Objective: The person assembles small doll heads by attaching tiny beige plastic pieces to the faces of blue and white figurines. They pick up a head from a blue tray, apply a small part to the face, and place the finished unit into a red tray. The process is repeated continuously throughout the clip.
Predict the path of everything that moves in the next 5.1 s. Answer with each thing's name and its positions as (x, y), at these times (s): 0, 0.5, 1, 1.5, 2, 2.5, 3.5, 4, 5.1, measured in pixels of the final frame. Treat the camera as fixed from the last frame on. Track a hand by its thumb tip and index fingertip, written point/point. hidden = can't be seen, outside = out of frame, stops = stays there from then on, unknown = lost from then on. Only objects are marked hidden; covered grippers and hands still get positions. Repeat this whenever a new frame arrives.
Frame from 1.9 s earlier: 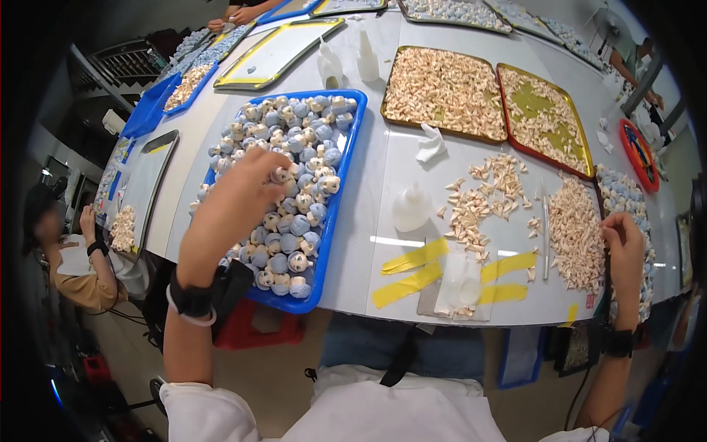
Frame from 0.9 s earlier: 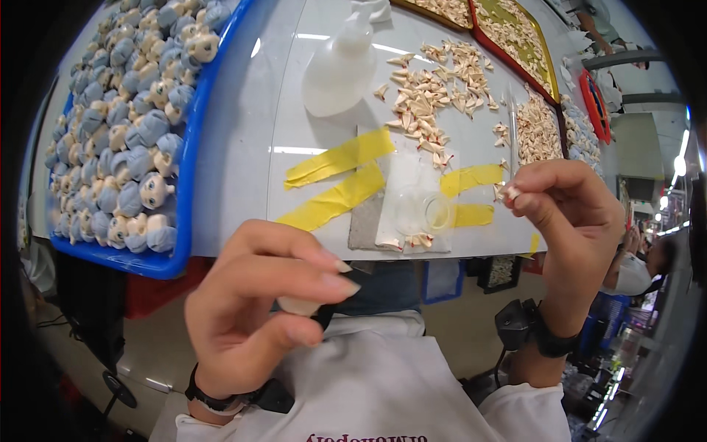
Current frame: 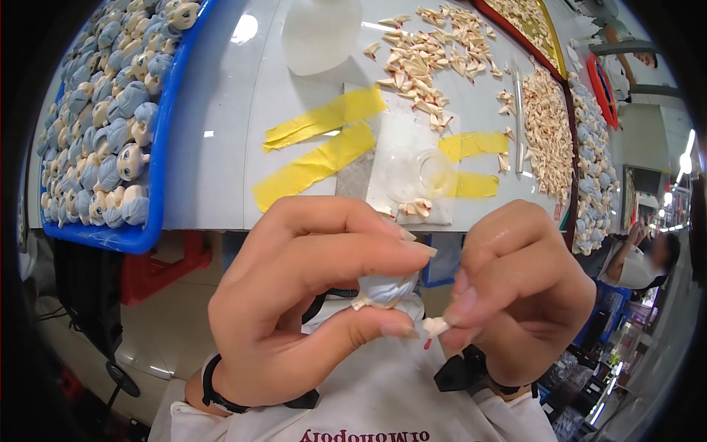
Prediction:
blue-haired doll head: (387, 287) (365, 284) (343, 280) (328, 267) (319, 274) (360, 299) (373, 291) hidden hidden
small beige pointed ear piece: (434, 327) (409, 313) (363, 292) (340, 285) (317, 296) (336, 306) (336, 298) hidden hidden
small beige pointed ear piece: hidden hidden hidden (513, 103) (557, 172) (449, 168) (399, 293) hidden hidden
left hand: (406, 334)/(390, 257) (412, 325)/(407, 278) (385, 338)/(342, 249) (362, 324)/(319, 238) (368, 343)/(317, 237) (397, 345)/(384, 283) (389, 357)/(336, 249) (375, 331)/(399, 305) unknown
right hand: (425, 335)/(465, 309) (430, 281)/(436, 304) (479, 113)/(476, 93) (520, 110)/(523, 102) (556, 176)/(559, 162) (472, 187)/(479, 171) (393, 290)/(424, 286) (374, 371)/(391, 241) (336, 284)/(332, 268)

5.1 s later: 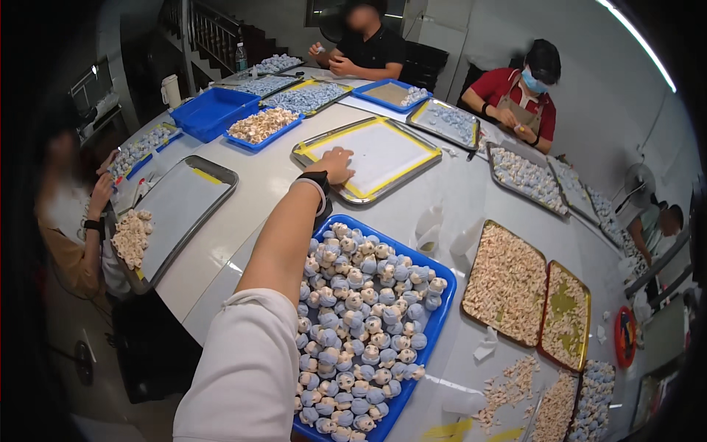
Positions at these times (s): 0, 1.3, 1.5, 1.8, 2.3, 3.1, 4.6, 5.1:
blue-haired doll head: hidden hidden hidden hidden hidden (320, 391) hidden outside
left hand: (348, 175)/(349, 160) (307, 436)/(318, 420) (308, 427)/(315, 408) (317, 397)/(310, 358) (300, 372)/(298, 350) (326, 392)/(326, 383) outside outside
right hand: outside outside outside outside/(603, 434) (551, 431)/(555, 423) (574, 419)/(574, 417) outside outside

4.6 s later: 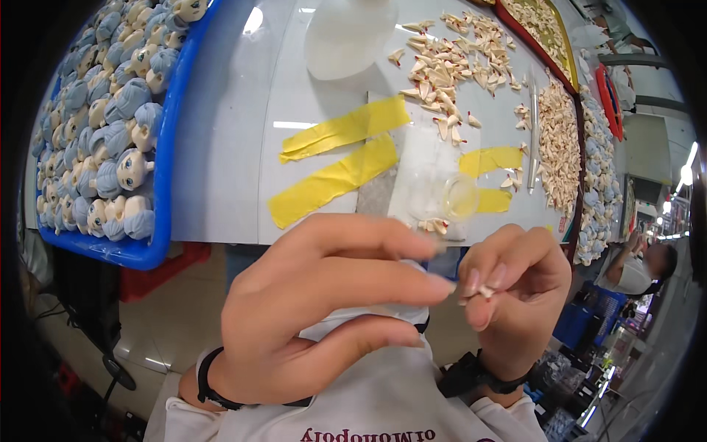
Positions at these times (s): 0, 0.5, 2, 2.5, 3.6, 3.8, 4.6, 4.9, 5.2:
blue-haired doll head: hidden (411, 306) (377, 281) (413, 329) (317, 269) (334, 274) (304, 295) (303, 301) (337, 307)
small beige pointed ear piece: (484, 292) (458, 313) (469, 186) (424, 337) (334, 277) (347, 290) (304, 294) (287, 295) (300, 300)
small beige pointed ear piece: hidden hidden hidden hidden hidden (553, 236) (564, 235) (475, 199) (471, 191)
left hand: (410, 337)/(408, 281) (422, 342)/(423, 283) (396, 333)/(382, 256) (404, 349)/(404, 299) (364, 310)/(307, 211) (378, 315)/(319, 207) (362, 339)/(334, 279) (346, 360)/(326, 277) (364, 367)/(328, 306)
right hand: (470, 304)/(497, 273) (439, 311)/(478, 301) (481, 197)/(510, 187) (422, 310)/(452, 322) (569, 216)/(584, 206) (550, 245)/(569, 233) (567, 242)/(573, 223) (494, 208)/(504, 203) (499, 206)/(507, 199)

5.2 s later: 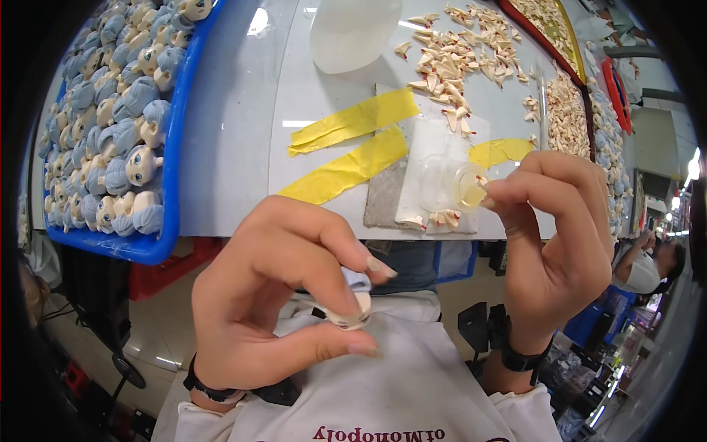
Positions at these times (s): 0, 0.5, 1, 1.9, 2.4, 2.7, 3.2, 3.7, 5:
blue-haired doll head: (348, 297) (389, 292) (396, 305) (632, 210) (626, 204) (623, 201) (617, 197) hidden (491, 325)
small beige pointed ear piece: (311, 290) (336, 299) (363, 307) hidden hidden hidden hidden hidden hidden
small beige pointed ear piece: (482, 182) (473, 297) (413, 303) hidden hidden hidden hidden hidden (520, 339)
left hand: (375, 360)/(339, 296) (415, 376)/(369, 250) (412, 364)/(375, 262) (59, 160)/(54, 123) (88, 130)/(104, 93) (80, 140)/(94, 111) (56, 198)/(56, 154) (545, 374)/(603, 345) (486, 344)/(513, 304)
right hand: (509, 197)/(517, 189) (468, 310)/(502, 293) (428, 294)/(447, 299) (626, 212)/(638, 197) (590, 188)/(597, 171) (623, 217)/(632, 202) (612, 207)/(621, 192) (603, 294)/(626, 264) (531, 323)/(546, 319)

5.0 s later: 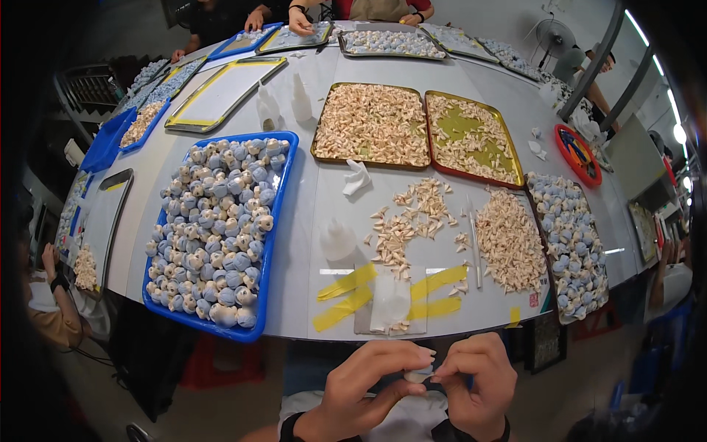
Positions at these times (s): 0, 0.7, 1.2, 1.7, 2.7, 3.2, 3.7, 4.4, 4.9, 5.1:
blue-haired doll head: (418, 371) (375, 358) (391, 374) (397, 367) (398, 372) (398, 371) (394, 369) (587, 257) hidden hidden
small beige pointed ear piece: (434, 376) (438, 372) (408, 376) (413, 368) (412, 375) (406, 386) (387, 382) hidden hidden hidden
left hand: (424, 387)/(423, 356) (389, 378)/(366, 331) (400, 402)/(382, 360) (403, 398)/(387, 348) (407, 401)/(390, 352) (386, 396)/(380, 344) (379, 392)/(383, 334) (368, 369)/(363, 324) (190, 99)/(199, 97) (245, 66)/(248, 70)
right hand: (444, 368)/(447, 362) (437, 368)/(453, 358) (404, 366)/(421, 364) (414, 365)/(427, 356) (411, 367)/(427, 360) (393, 395)/(404, 355) (384, 394)/(394, 351) (570, 276)/(584, 254) (568, 300)/(572, 285) (578, 308)/(581, 294)

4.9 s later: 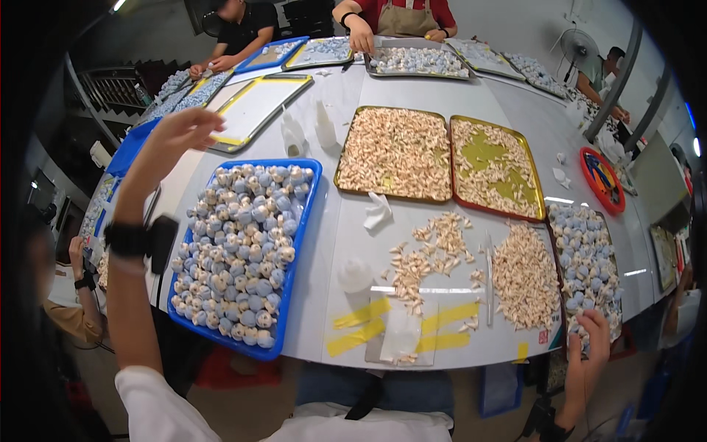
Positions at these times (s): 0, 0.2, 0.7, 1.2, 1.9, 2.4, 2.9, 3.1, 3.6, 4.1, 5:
small beige pointed ear piece: hidden hidden (346, 124) (346, 124) hidden hidden hidden hidden hidden (432, 410) (482, 352)
left hand: (211, 130)/(221, 126) (268, 90)/(271, 93) (327, 104)/(331, 101) (327, 111)/(329, 110) (342, 123)/(349, 124) (332, 125)/(338, 124) (242, 129)/(240, 126) (273, 184)/(272, 176) outside/(450, 440) (451, 421)/(455, 405) (427, 415)/(432, 402)
right hand: (578, 339)/(584, 324) (588, 347)/(592, 333) (575, 349)/(577, 344) (568, 335)/(568, 331) (567, 338)/(569, 334) (572, 342)/(573, 339) (589, 344)/(588, 343) (585, 345)/(584, 343) (487, 408)/(439, 399) (455, 422)/(471, 408) (488, 360)/(494, 359)

